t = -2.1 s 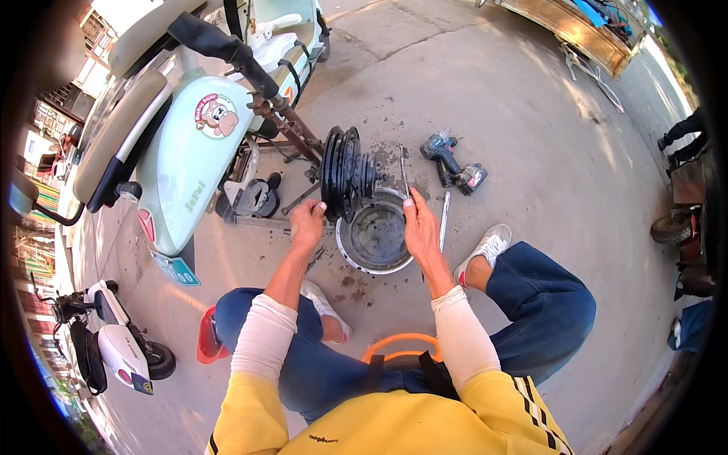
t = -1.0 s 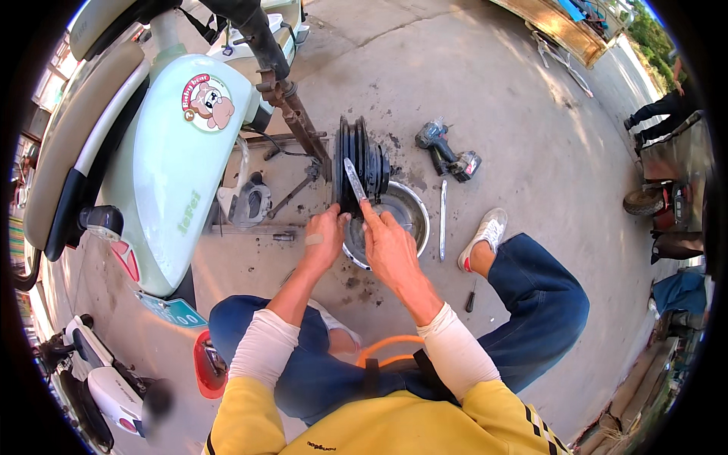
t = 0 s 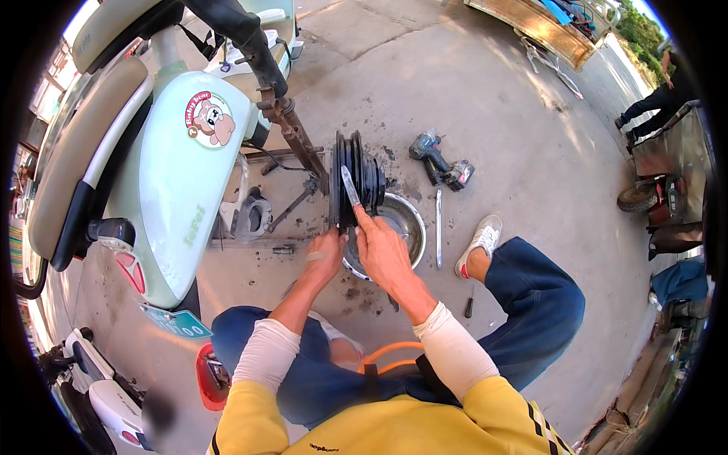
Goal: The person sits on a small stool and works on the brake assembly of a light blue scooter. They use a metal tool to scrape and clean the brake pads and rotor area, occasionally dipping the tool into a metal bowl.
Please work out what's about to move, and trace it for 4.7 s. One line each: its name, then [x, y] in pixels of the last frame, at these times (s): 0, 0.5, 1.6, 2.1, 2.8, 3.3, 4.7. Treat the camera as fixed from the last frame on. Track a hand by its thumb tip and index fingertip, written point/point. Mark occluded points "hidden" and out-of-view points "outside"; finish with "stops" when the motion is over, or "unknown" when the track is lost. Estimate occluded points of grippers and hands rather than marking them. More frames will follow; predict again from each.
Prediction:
flat metal tire lever: [367, 227] [370, 240] [370, 230] [365, 255] [367, 249] [367, 224] [340, 266]
right hand: [362, 230]/[361, 206] [367, 247]/[365, 222] [364, 230]/[362, 204] [363, 260]/[361, 237] [364, 244]/[362, 222] [359, 219]/[358, 198] [342, 238]/[338, 233]

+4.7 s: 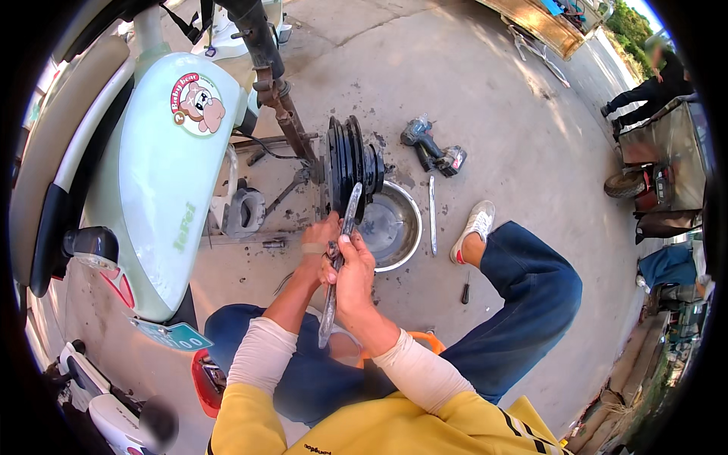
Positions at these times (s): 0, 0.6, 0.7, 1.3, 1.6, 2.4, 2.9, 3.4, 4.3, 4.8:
flat metal tire lever: [339, 259] [337, 246] [339, 238] [337, 242] [335, 247] [337, 230] [335, 225] [340, 215] [333, 237] [341, 210]
left hand: [336, 231]/[330, 229] [340, 228]/[334, 225] [341, 232]/[336, 228] [337, 230]/[332, 228] [341, 223]/[331, 222] [338, 229]/[335, 228] [334, 228]/[329, 226] [339, 223]/[333, 225] [336, 217]/[338, 218] [338, 222]/[336, 227]
right hand: [340, 230]/[334, 225] [341, 212]/[335, 211] [343, 213]/[337, 212] [340, 215]/[336, 216] [339, 214]/[335, 214] [342, 205]/[338, 204] [340, 198]/[335, 196] [342, 191]/[340, 194] [341, 198]/[338, 201] [344, 193]/[340, 194]

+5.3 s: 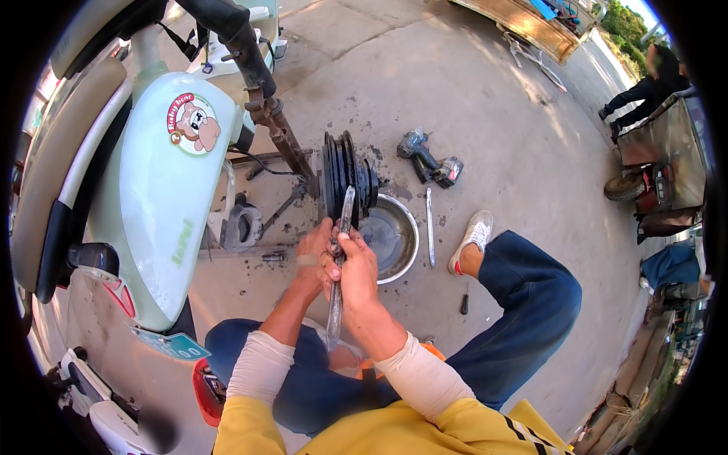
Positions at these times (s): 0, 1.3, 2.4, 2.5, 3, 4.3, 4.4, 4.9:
flat metal tire lever: [339, 264] [339, 255] [328, 222] [327, 241] [323, 205] [351, 260] [347, 249] [355, 254]
left hand: [341, 239]/[331, 236] [337, 238]/[329, 235] [331, 237]/[324, 236] [333, 236]/[327, 236] [339, 240]/[332, 228] [337, 218]/[331, 211] stops
right hand: [342, 227]/[337, 228] [341, 219]/[338, 223] [332, 200]/[331, 202] [334, 206]/[334, 207] [329, 183]/[329, 187] [346, 246]/[346, 224] [342, 240]/[343, 218] [349, 239]/[348, 219]

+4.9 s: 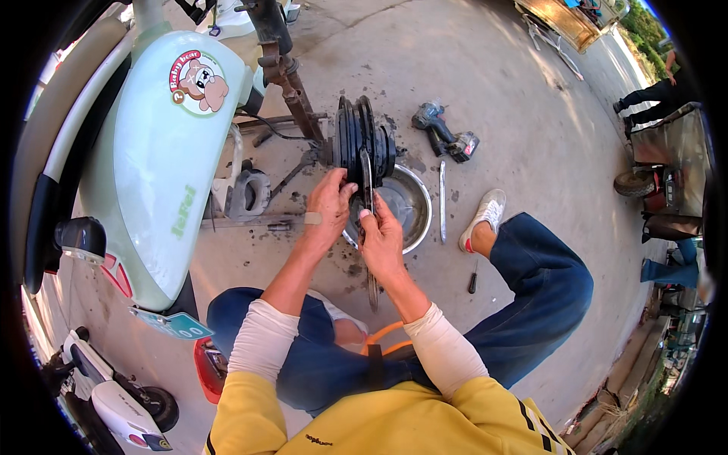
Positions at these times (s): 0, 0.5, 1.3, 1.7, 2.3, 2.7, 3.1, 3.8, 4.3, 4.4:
flat metal tire lever: [370, 225] [368, 222] [366, 203] [363, 208] [597, 216] [662, 244] [581, 220] [666, 282] [523, 242] [501, 243]
black scooter wheel hub: [364, 144] [365, 144] [366, 144] [360, 147] [359, 151] [338, 148] [353, 149] stops
left hand: [351, 185]/[345, 176] [352, 181]/[345, 175] [352, 185]/[344, 181] [349, 185]/[340, 183] [340, 177]/[327, 181] [319, 170]/[311, 170] [334, 172]/[325, 173] [332, 172]/[322, 178] stops
right hand: [364, 210]/[363, 188] [363, 207]/[360, 185] [360, 190]/[356, 172] [357, 194]/[355, 175] [611, 197]/[610, 199] [679, 234]/[679, 238] [594, 203]/[593, 208] [681, 272]/[681, 273] [537, 222]/[535, 219] [510, 227]/[508, 228]

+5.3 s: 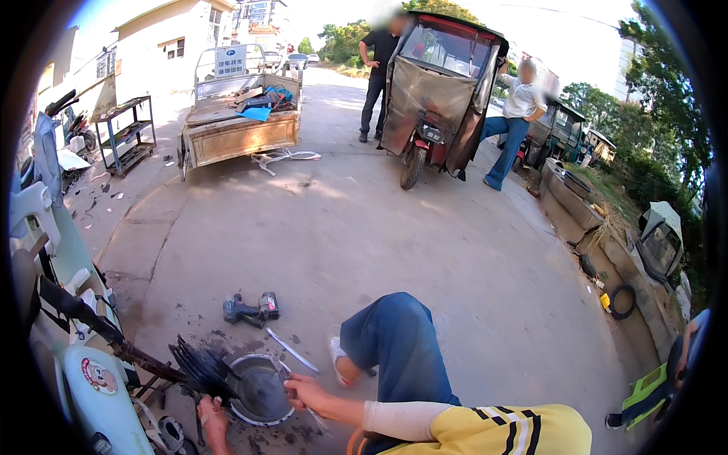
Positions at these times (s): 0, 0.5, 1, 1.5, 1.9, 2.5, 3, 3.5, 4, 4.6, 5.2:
flat metal tire lever: [298, 391] [268, 402] [253, 412] [238, 415] [223, 403] [228, 406] [220, 398] [230, 408] [223, 399] [242, 413] [253, 418]
left hand: [217, 398]/[215, 405] [200, 391]/[202, 402] [211, 391]/[210, 393] [212, 390]/[212, 393] [219, 397]/[221, 400] [221, 402]/[223, 402] [227, 411]/[228, 407] [218, 398]/[218, 402] [224, 403]/[218, 402] stops
right hand: [284, 382]/[284, 383] [252, 395]/[245, 388] [239, 408]/[230, 395] [218, 399]/[210, 394] [210, 392]/[206, 392] [212, 394]/[212, 395] [206, 387]/[206, 387] [213, 392]/[211, 393] [210, 388]/[209, 389] [221, 397]/[216, 396] [240, 411]/[233, 401]

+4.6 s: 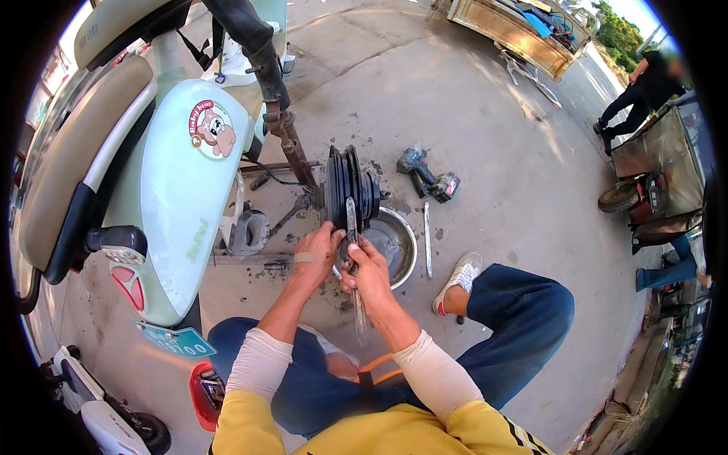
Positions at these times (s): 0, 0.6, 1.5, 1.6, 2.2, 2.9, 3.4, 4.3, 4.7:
flat metal tire lever: [355, 267] [359, 280] [353, 262] [345, 239] [347, 230] [349, 240] [355, 239] [344, 243] [350, 259]
left hand: [339, 235]/[332, 236] [341, 238]/[331, 244] [345, 240]/[334, 238] [340, 246]/[332, 238] [339, 244]/[337, 233] [332, 253]/[329, 244] [337, 239]/[334, 240] [335, 242]/[331, 235] [338, 251]/[330, 246]
right hand: [351, 236]/[345, 230] [355, 263]/[354, 247] [352, 236]/[348, 232] [348, 219]/[345, 215] [348, 209]/[347, 207] [349, 210]/[351, 210] [352, 212]/[351, 210] [345, 208]/[346, 209] [349, 224]/[349, 221]

